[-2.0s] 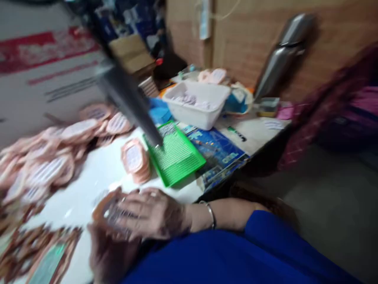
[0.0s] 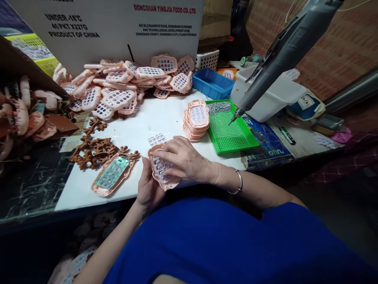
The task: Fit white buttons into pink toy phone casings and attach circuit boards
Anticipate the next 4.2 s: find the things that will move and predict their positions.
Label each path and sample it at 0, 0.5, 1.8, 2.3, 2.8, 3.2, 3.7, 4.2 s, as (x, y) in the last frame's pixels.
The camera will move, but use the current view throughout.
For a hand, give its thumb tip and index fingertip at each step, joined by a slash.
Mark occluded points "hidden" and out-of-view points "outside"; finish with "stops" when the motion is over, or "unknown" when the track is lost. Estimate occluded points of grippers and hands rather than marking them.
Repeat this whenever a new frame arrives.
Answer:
pink toy phone front casing: (164, 166) (149, 190) (149, 172) (151, 166) (149, 168) (148, 154) (169, 141) (168, 141)
white button keypad: (162, 166) (175, 160) (172, 151) (149, 165) (147, 167) (157, 155) (168, 141) (167, 141)
left hand: (144, 154)/(163, 149) (116, 173)/(149, 164) (122, 160)/(140, 144) (134, 157)/(148, 144) (128, 156)/(146, 146) (138, 142)/(145, 139) (126, 135)/(154, 131) (138, 135)/(153, 134)
right hand: (161, 173)/(154, 157) (175, 153)/(173, 150) (180, 161)/(174, 157) (156, 176)/(154, 173) (160, 175)/(153, 172) (158, 181)/(150, 157) (181, 140)/(167, 134) (179, 140)/(165, 135)

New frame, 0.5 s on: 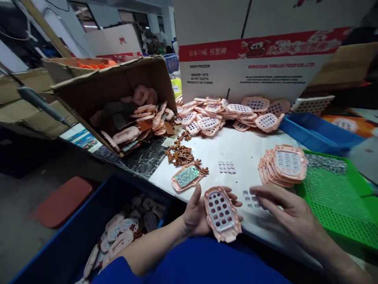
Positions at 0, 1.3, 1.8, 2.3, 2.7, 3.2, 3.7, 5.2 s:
pink toy phone front casing: (222, 214) (218, 195) (224, 191) (219, 191) (228, 180) (252, 178) (250, 177) (238, 186)
white button keypad: (251, 200) (256, 190) (225, 190) (223, 190) (236, 184) (252, 177) (249, 177) (238, 185)
left hand: (202, 182)/(227, 189) (204, 173)/(219, 166) (215, 176)/(227, 170) (206, 172)/(223, 170) (228, 167)/(227, 165) (219, 157)/(241, 163) (228, 161)/(238, 165) (229, 171)/(241, 171)
right hand: (256, 193)/(250, 188) (265, 206)/(255, 196) (230, 204)/(225, 199) (235, 205)/(225, 198) (231, 210)/(226, 182) (268, 183)/(248, 169) (263, 182)/(245, 169) (238, 210)/(234, 186)

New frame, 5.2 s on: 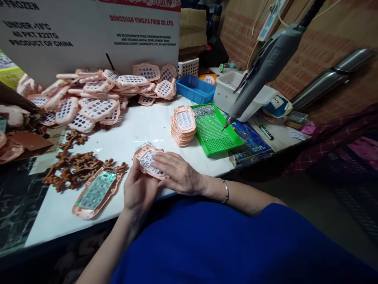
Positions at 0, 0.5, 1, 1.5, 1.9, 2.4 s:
left hand: (136, 155)/(149, 147) (137, 157)/(143, 144) (137, 157)/(144, 146) (136, 156)/(146, 150) (132, 163)/(146, 150) (141, 157)/(147, 156)
right hand: (157, 185)/(149, 165) (160, 173)/(154, 151) (157, 171)/(150, 153) (153, 170)/(152, 161) (154, 176)/(154, 173) (156, 178)/(151, 178)

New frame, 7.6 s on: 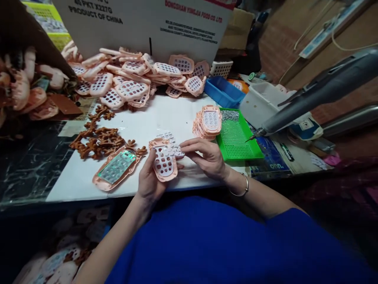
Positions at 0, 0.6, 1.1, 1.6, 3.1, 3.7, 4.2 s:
pink toy phone front casing: (164, 160) (180, 168) (177, 158) (171, 153) (165, 160) (170, 159) (198, 135)
white button keypad: (173, 151) (181, 170) hidden hidden (166, 159) (170, 158) (197, 136)
left hand: (158, 145)/(165, 143) (164, 147)/(188, 153) (161, 146)/(172, 144) (150, 142)/(167, 147) (143, 145)/(175, 146) (155, 140)/(173, 141) (180, 129)/(189, 130)
right hand: (189, 154)/(181, 154) (185, 162)/(175, 158) (174, 171)/(158, 161) (167, 178)/(151, 164) (173, 190)/(168, 173) (179, 177)/(172, 170) (227, 138)/(210, 141)

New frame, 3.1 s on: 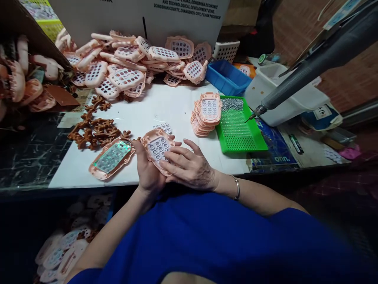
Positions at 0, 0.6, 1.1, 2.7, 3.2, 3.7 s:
pink toy phone front casing: (158, 151) (164, 150) (192, 125) (163, 111) (160, 107) (160, 107)
white button keypad: (158, 150) (165, 149) (192, 125) (162, 110) (156, 103) (156, 103)
left hand: (133, 135)/(167, 137) (144, 130)/(166, 132) (169, 118)/(180, 119) (130, 173)/(143, 163) unknown
right hand: (165, 181)/(161, 164) (172, 169)/(165, 161) (221, 127)/(204, 130) (165, 119)/(166, 122) (147, 122)/(148, 121) (40, 105)/(50, 111)

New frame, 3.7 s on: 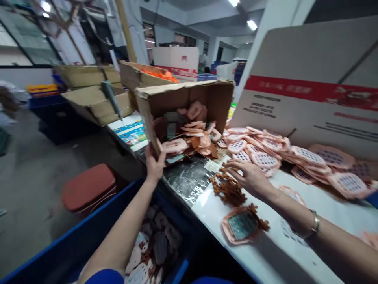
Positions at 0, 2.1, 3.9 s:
translucent plastic bag: hidden (120, 119) (275, 169)
left hand: (164, 149)/(152, 142) (88, 105)/(104, 100) (310, 131)/(322, 140)
right hand: (227, 168)/(223, 169) (240, 165)/(236, 168) (317, 187)/(316, 197)

